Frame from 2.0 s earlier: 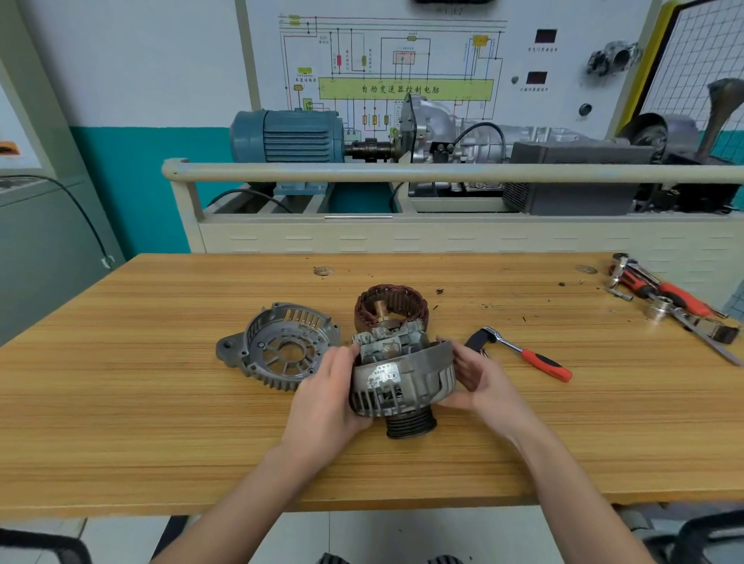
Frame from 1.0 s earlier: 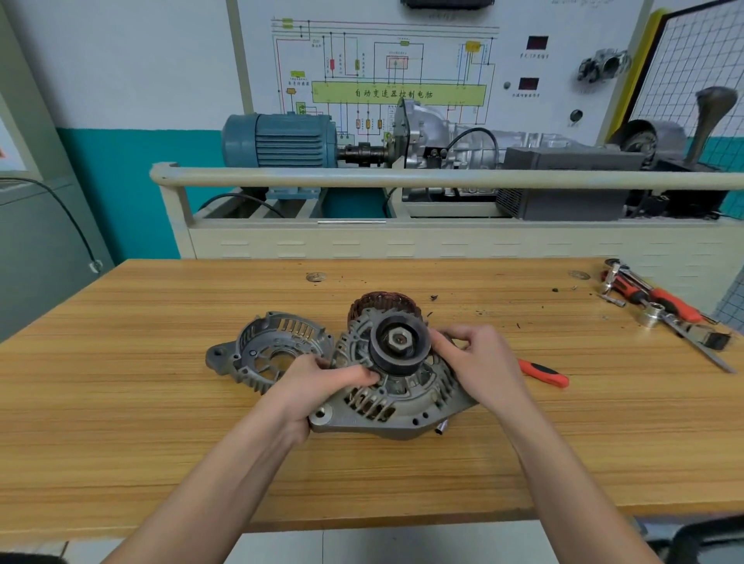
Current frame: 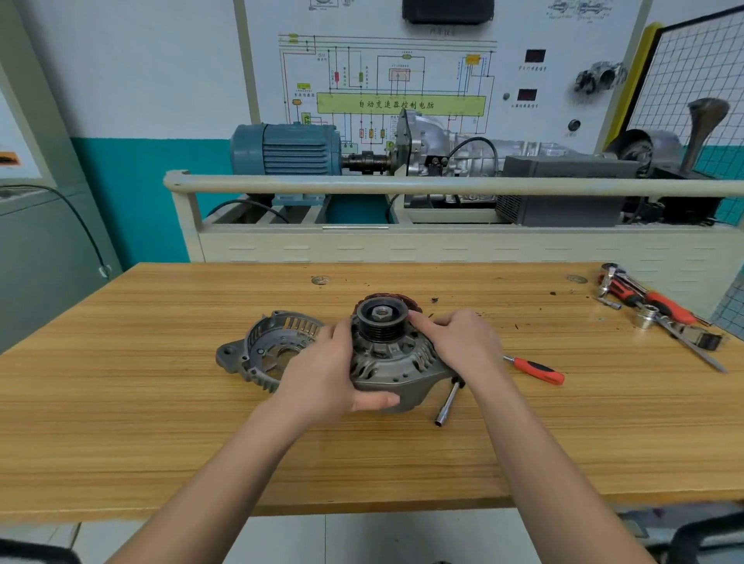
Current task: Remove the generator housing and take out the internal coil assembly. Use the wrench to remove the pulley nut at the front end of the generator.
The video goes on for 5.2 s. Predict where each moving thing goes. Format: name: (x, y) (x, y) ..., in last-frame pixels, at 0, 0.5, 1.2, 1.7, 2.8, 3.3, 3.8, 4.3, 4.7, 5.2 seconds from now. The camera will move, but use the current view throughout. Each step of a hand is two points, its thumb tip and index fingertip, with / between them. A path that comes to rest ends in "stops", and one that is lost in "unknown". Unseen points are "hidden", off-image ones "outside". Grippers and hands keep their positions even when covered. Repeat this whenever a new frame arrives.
generator front housing with rotor and pulley: (389, 358) (376, 366) (378, 371) (386, 373) (388, 377) (395, 372) (402, 372) (386, 371) stops
left hand: (401, 399)/(356, 319) (384, 430)/(338, 320) (392, 427)/(324, 335) (390, 436)/(334, 337) (387, 401)/(373, 333) (398, 385)/(399, 325) (424, 393)/(404, 316) (635, 317)/(633, 299) (666, 328)/(649, 302) (654, 322)/(640, 307)
right hand: (409, 306)/(428, 339) (397, 308)/(420, 319) (395, 328)/(417, 318) (410, 338)/(421, 323) (391, 373)/(398, 343) (399, 369)/(409, 343) (417, 372)/(418, 347) (623, 353)/(612, 356) (711, 314)/(702, 309) (649, 302)/(658, 303)

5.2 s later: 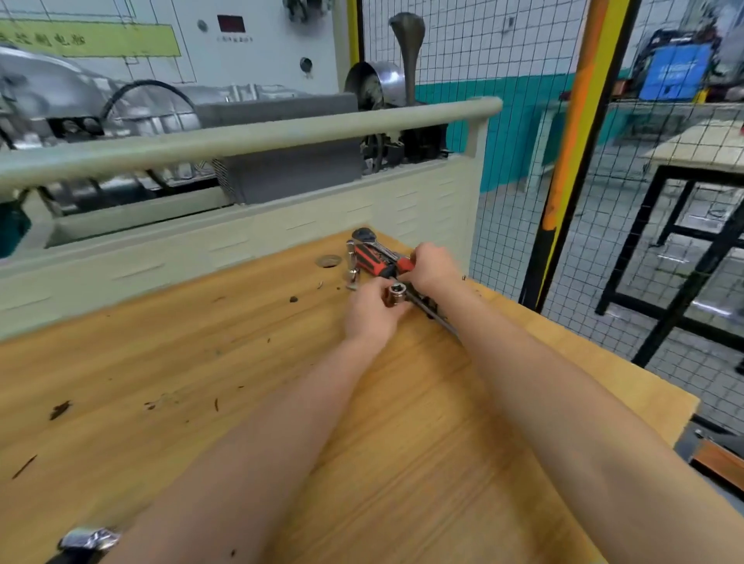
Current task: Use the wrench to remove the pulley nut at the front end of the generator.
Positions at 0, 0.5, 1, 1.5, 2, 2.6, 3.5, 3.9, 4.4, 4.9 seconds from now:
large ratchet wrench with red and black handle: (399, 261) (410, 252) outside hidden hidden hidden hidden hidden hidden hidden
large chrome socket: (395, 293) (355, 262) outside hidden hidden hidden hidden hidden hidden hidden
left hand: (409, 303)/(393, 285) (367, 264)/(350, 264) outside unknown
right hand: (402, 273)/(410, 271) (421, 264)/(422, 269) outside unknown

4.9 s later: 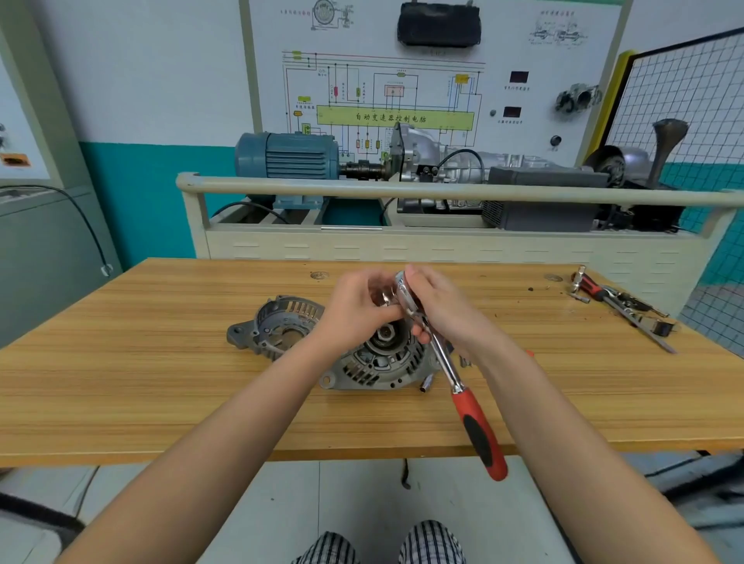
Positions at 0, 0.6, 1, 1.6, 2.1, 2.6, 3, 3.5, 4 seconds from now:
generator front housing with rotor and pulley: (381, 352) (378, 352) (372, 359) (378, 351) (403, 349) (402, 350) (391, 350) stops
large ratchet wrench with red and black handle: (450, 374) (447, 406) (376, 339) (391, 328) (469, 401) (441, 412) (456, 402) (436, 397) (446, 381)
large chrome socket: (388, 297) (386, 328) (394, 327) (405, 325) (414, 323) (414, 323) (400, 322) hidden hidden
left hand: (407, 309)/(406, 285) (404, 367)/(395, 302) (389, 337)/(391, 310) (403, 350)/(398, 305) (418, 351)/(417, 312) (423, 343)/(415, 308) (411, 352)/(411, 310) (400, 352)/(396, 307) (414, 342)/(391, 304)
right hand: (404, 266)/(393, 281) (397, 297)/(391, 302) (356, 325)/(363, 311) (382, 296)/(379, 301) (434, 292)/(425, 319) (428, 288)/(413, 303) (403, 297)/(399, 311) (396, 374)/(417, 390) (421, 342)/(421, 361)

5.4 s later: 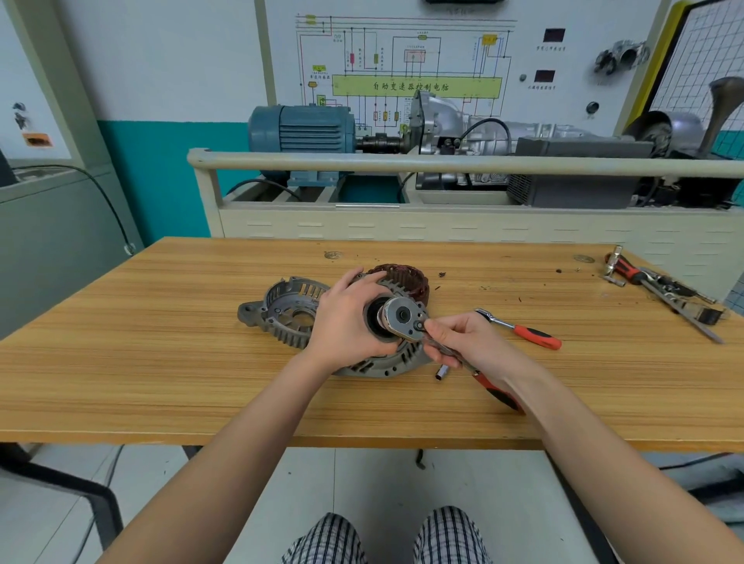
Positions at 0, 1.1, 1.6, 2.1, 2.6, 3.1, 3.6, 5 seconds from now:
large ratchet wrench with red and black handle: (459, 358) (465, 358) (468, 363) (471, 342) (452, 317) (426, 374) (446, 299) (447, 298)
left hand: (402, 339)/(395, 295) (401, 341)/(393, 295) (412, 346)/(388, 283) (403, 338)/(392, 296) (390, 339)/(382, 296) (397, 329)/(371, 291) (389, 339)/(384, 295) (389, 330)/(383, 292)
right hand: (419, 320)/(423, 350) (430, 313)/(423, 353) (432, 348)/(446, 372) (434, 331)/(460, 352) (423, 314)/(452, 332) (397, 350)/(411, 383) (420, 296)/(449, 315) (412, 302)/(437, 309)

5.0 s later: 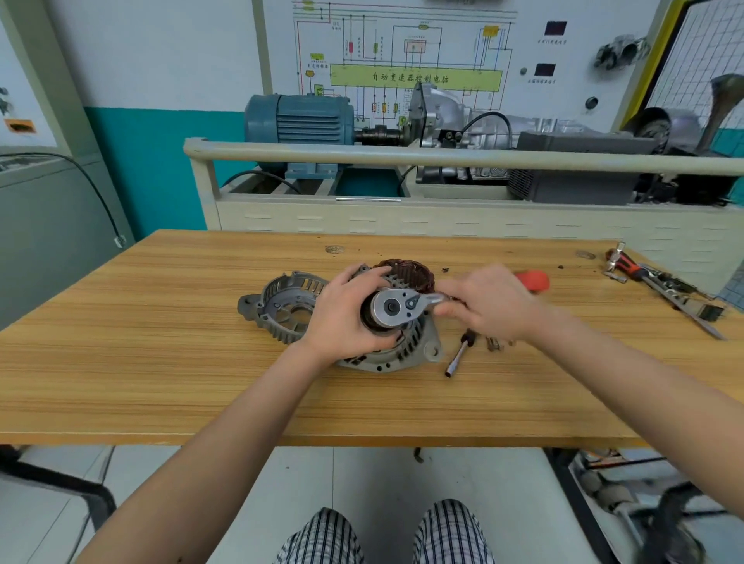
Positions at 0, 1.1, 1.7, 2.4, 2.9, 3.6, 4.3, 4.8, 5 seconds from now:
large ratchet wrench with red and black handle: (462, 295) (424, 384) (462, 347) (468, 294) (448, 383) (466, 279) (464, 350) (501, 361) (500, 349)
large chrome socket: hidden hidden hidden hidden hidden hidden hidden (422, 288) (420, 273)
left hand: (401, 327)/(393, 289) (408, 321)/(379, 289) (403, 319)/(398, 287) (409, 316)/(407, 289) (407, 313)/(407, 286) (417, 314)/(399, 303) (411, 320)/(400, 274) (408, 326)/(394, 269) (419, 315)/(394, 259)
right hand: (427, 300)/(449, 306) (395, 356)/(400, 324) (425, 340)/(420, 311) (444, 307)/(417, 289) (411, 351)/(407, 337) (443, 294)/(419, 280) (421, 335)/(408, 321) (465, 322)/(452, 317) (477, 270)/(453, 311)

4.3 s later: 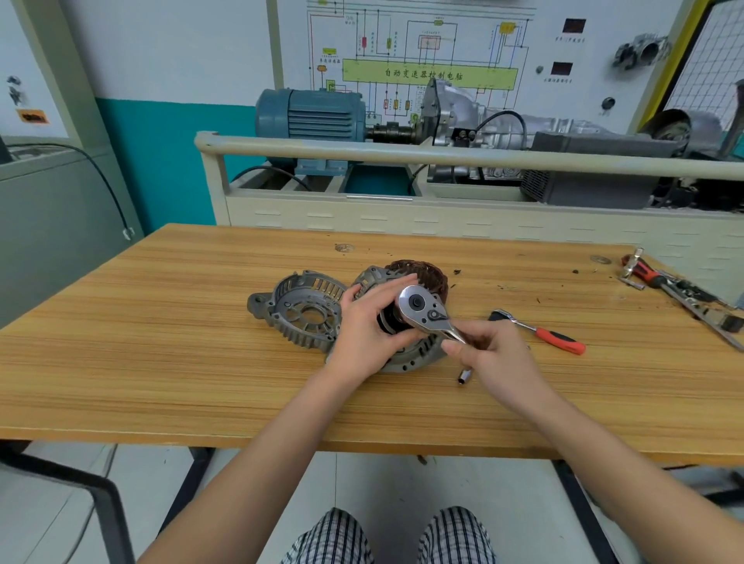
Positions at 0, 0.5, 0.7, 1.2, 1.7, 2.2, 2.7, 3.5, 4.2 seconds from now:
large ratchet wrench with red and black handle: (482, 358) (522, 371) (523, 359) (494, 324) (501, 281) (559, 267) (573, 318) (555, 323) (556, 330)
large chrome socket: hidden (439, 293) (440, 278) (436, 244) (441, 206) (424, 223) (427, 241) (430, 252) (416, 244)
left hand: (426, 325)/(416, 277) (423, 331)/(410, 271) (436, 320)/(411, 262) (445, 246)/(425, 247) (449, 208)/(437, 207) (444, 228)/(424, 237) (443, 258)/(442, 257) (443, 274)/(448, 246) (430, 256)/(437, 247)
right hand: (437, 341)/(425, 327) (484, 329)/(471, 323) (501, 277)/(473, 318) (465, 229)/(446, 283) (479, 179)/(460, 238) (553, 163)/(519, 220) (541, 233)/(521, 270) (515, 255)/(505, 279) (512, 268)/(511, 291)

